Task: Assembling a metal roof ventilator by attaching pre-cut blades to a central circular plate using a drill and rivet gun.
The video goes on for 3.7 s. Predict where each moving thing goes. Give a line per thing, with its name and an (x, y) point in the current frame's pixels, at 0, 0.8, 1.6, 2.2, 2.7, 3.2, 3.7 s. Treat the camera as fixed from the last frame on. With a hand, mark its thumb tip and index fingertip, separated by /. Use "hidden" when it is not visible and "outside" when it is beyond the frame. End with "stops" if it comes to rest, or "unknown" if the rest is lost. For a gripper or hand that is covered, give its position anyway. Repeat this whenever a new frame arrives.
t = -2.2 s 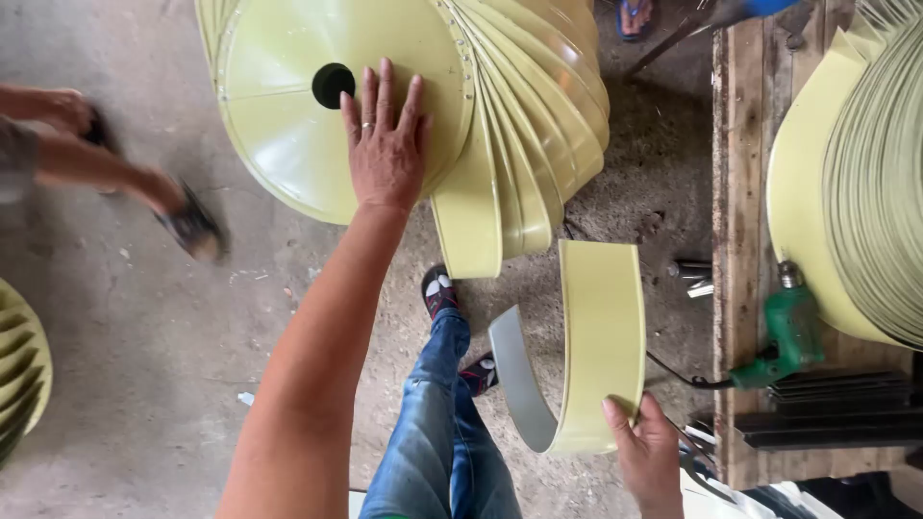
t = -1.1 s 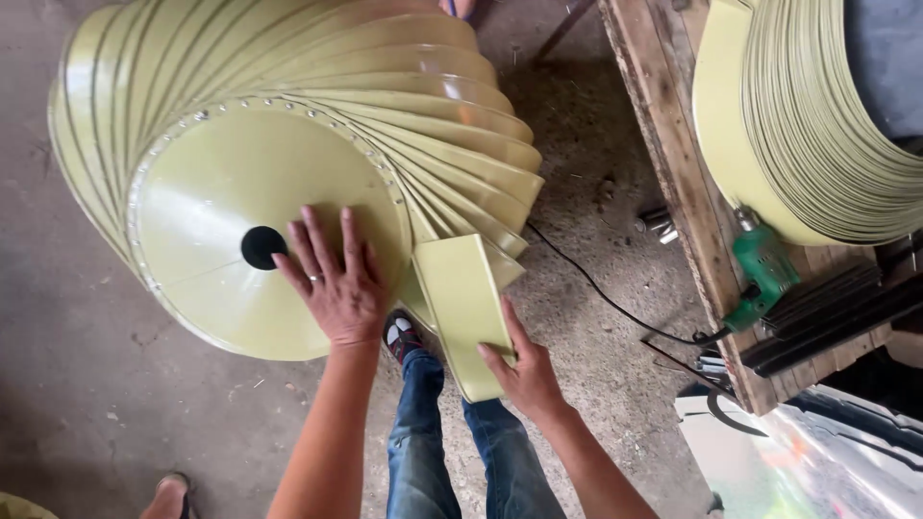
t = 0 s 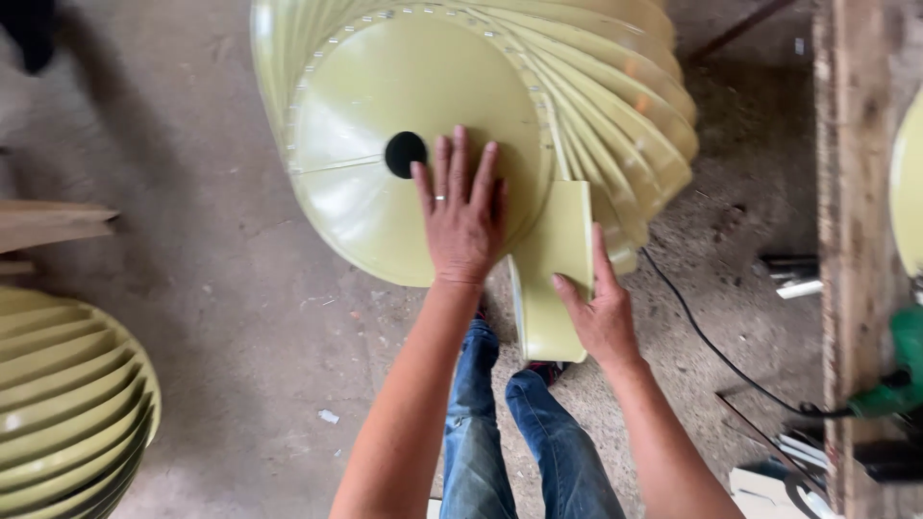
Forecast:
curved yellow metal blade: (554, 274) (556, 276) (542, 278) (536, 280) (528, 274) (518, 294) (523, 291)
left hand: (500, 181)/(487, 140) (460, 96)/(386, 45) (433, 97)/(368, 68) (440, 100)/(368, 53) unknown
right hand: (555, 278)/(601, 223) (559, 268)/(601, 220) (540, 272)/(575, 224) (533, 264)/(570, 218) (532, 246)/(562, 199) (529, 264)/(554, 224) (532, 255)/(557, 218)

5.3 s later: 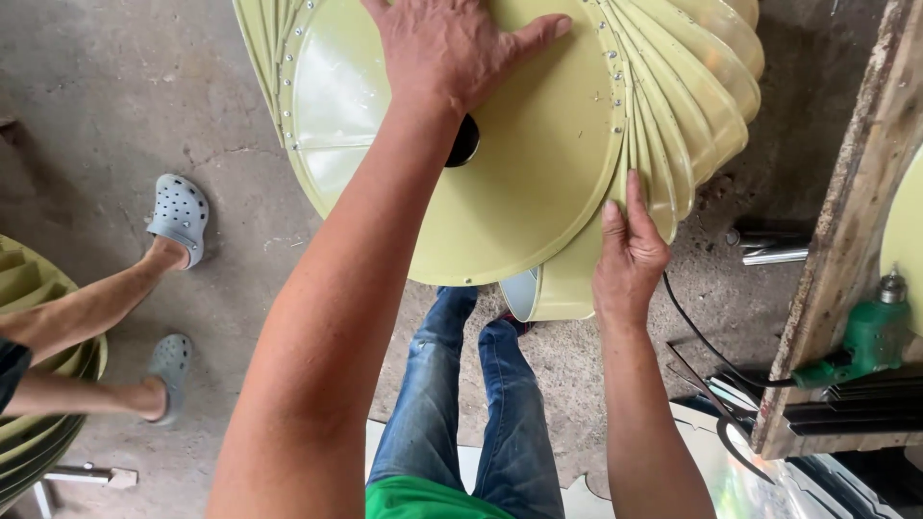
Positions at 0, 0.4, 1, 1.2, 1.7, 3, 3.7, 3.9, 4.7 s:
curved yellow metal blade: (571, 271) (566, 271) (577, 267) (576, 269) (495, 285) stops
green electric drill: (874, 336) (874, 336) (874, 336) (874, 336) (874, 336) (827, 338) hidden hidden (830, 102)
right hand: (608, 207)/(633, 175) (602, 206)/(628, 175) (606, 215)/(631, 182) (605, 216)/(624, 186) (656, 285)/(671, 266) (806, 368)/(770, 392) unknown

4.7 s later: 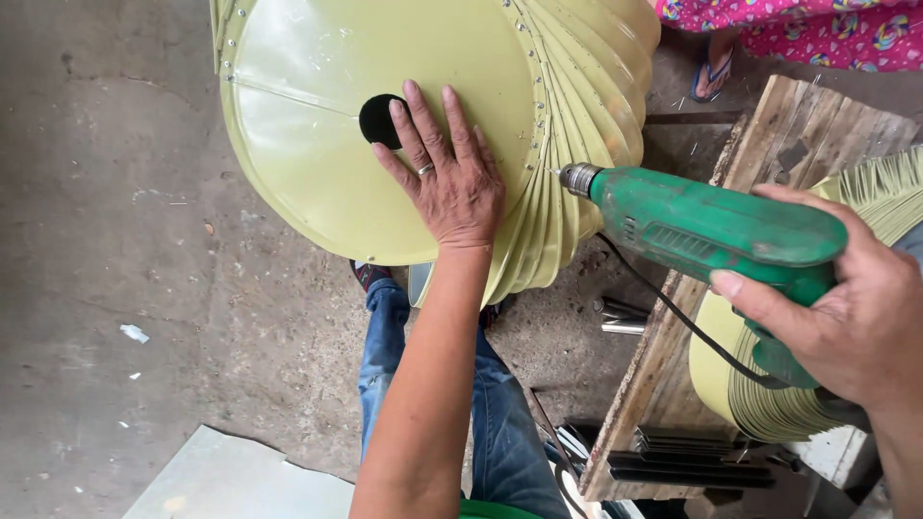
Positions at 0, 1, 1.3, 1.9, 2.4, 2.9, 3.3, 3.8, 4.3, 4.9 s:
green electric drill: (714, 234) (685, 193) (657, 153) (628, 184) (608, 201) (600, 205) (600, 213) (591, 214) stops
left hand: (472, 130)/(442, 86) (480, 131)/(451, 91) (474, 133)/(441, 93) (471, 136)/(438, 95) (474, 135)/(443, 95) (474, 135)/(440, 95) (476, 139)/(452, 93) (478, 140)/(456, 91) (479, 140)/(458, 92) (492, 131)/(478, 94)
right hand: (727, 275)/(766, 197) (691, 241)/(719, 165) (645, 211)/(666, 138) (625, 239)/(655, 154) (617, 266)/(648, 166) (613, 274)/(639, 183) (619, 275)/(636, 181) (618, 283)/(629, 179) stops

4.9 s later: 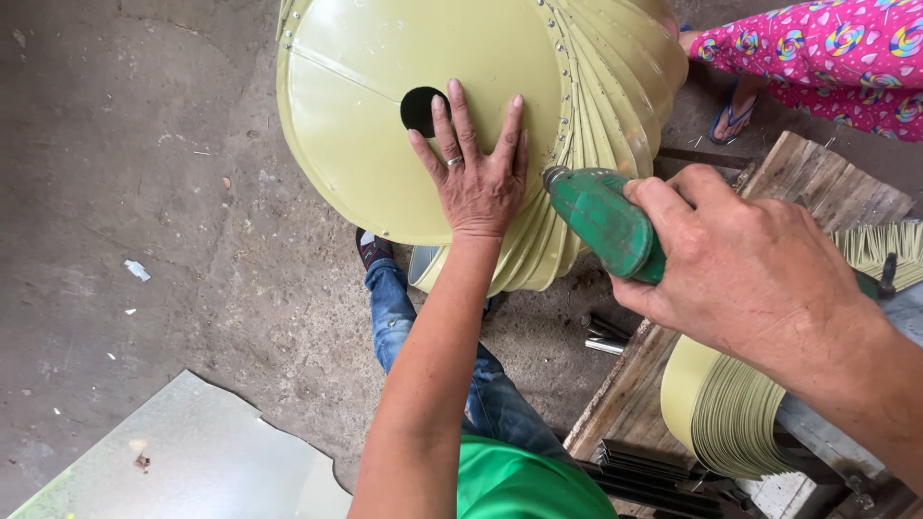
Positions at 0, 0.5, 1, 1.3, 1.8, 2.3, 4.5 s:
green electric drill: (606, 219) (608, 215) (604, 217) (608, 212) (605, 211) (609, 207) (635, 474)
right hand: (624, 286)/(642, 189) (628, 274)/(649, 185) (626, 278)/(642, 185) (628, 267)/(649, 180) (628, 268)/(646, 180) (627, 265)/(643, 177) (601, 464)/(642, 490)

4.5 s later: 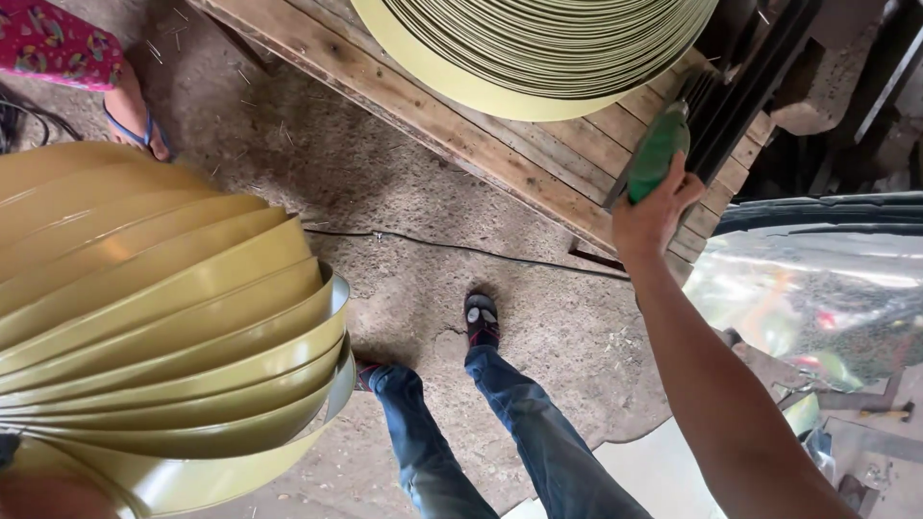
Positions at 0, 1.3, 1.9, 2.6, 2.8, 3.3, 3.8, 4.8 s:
green electric drill: (658, 153) (623, 197) stops
curved yellow metal blade: (483, 98) (534, 123) (540, 165) (554, 290) (450, 393) (339, 457) (335, 470) (259, 452)
right hand: (626, 201)/(684, 152) (683, 123)/(674, 131) (729, 197)/(699, 180) (631, 355)/(624, 344) (517, 393)/(519, 383) (377, 471)/(378, 407) (368, 488)/(381, 411) (286, 470)/(276, 414)

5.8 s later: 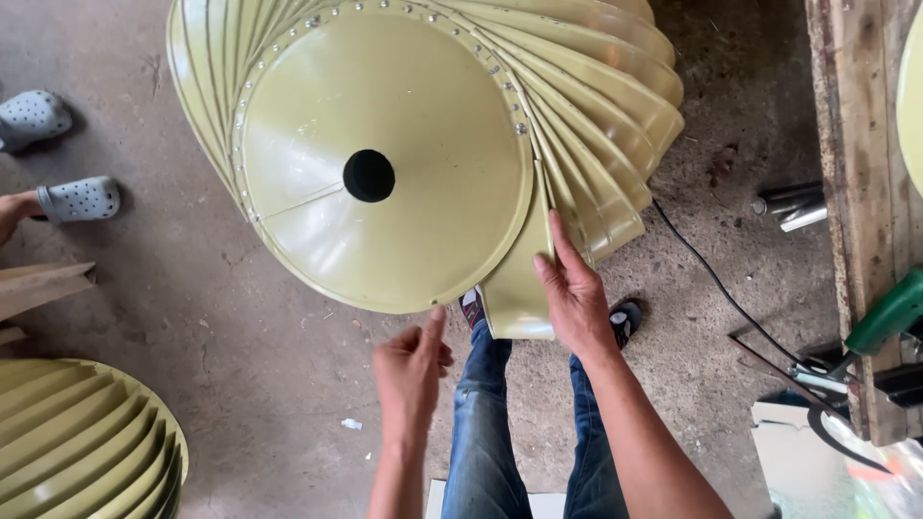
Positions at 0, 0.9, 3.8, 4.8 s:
left hand: (424, 294)/(445, 320) (430, 45)/outside (426, 50)/(405, 32) (541, 188)/(482, 73)
right hand: (537, 259)/(557, 211) (536, 251)/(555, 219) (549, 247)/(584, 214) (550, 276)/(567, 244)

